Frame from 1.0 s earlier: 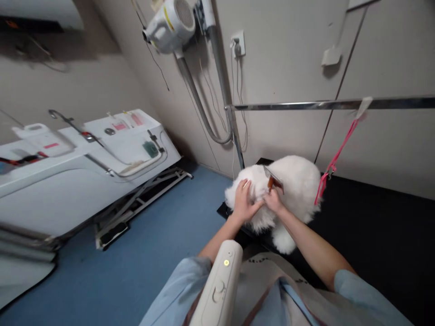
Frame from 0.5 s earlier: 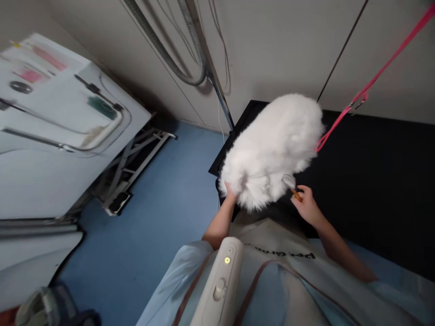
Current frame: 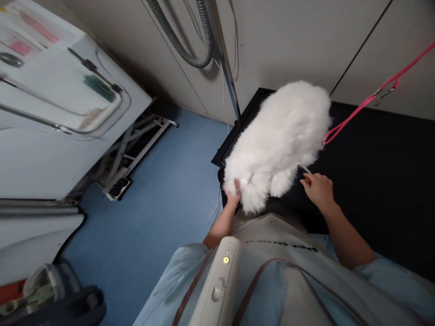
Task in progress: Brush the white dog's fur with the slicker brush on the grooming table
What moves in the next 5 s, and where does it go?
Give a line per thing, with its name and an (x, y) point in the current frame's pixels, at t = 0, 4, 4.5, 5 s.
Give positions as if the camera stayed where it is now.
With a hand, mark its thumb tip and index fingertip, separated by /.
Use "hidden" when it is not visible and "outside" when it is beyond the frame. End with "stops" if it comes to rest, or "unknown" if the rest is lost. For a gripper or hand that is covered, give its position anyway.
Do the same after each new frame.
slicker brush with orange handle: (307, 173) (271, 141) (247, 161) (229, 182)
fluffy white dog: (280, 143) hidden hidden (259, 143)
right hand: (301, 181)/(300, 179) (269, 142)/(273, 142) (254, 158)/(256, 159) (241, 168)/(243, 167)

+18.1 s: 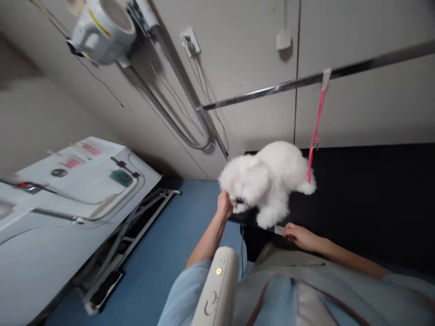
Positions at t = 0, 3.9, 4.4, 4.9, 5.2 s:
slicker brush with orange handle: (283, 233) (325, 214) (305, 199) (299, 208) (295, 213)
fluffy white dog: (268, 179) (263, 179) (258, 181) stops
left hand: (219, 181)/(226, 187) (187, 149)/(194, 165) (183, 153)/(191, 167) (181, 150)/(189, 169) (177, 151)/(186, 171)
right hand: (287, 238)/(285, 241) (312, 204)/(315, 211) (304, 197)/(306, 202) unknown

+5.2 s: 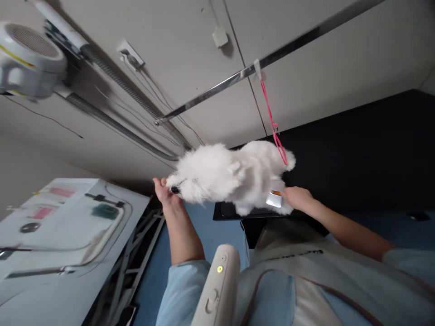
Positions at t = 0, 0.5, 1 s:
right hand: (277, 190)/(280, 196) (274, 193)/(276, 194) (273, 202)/(263, 198)

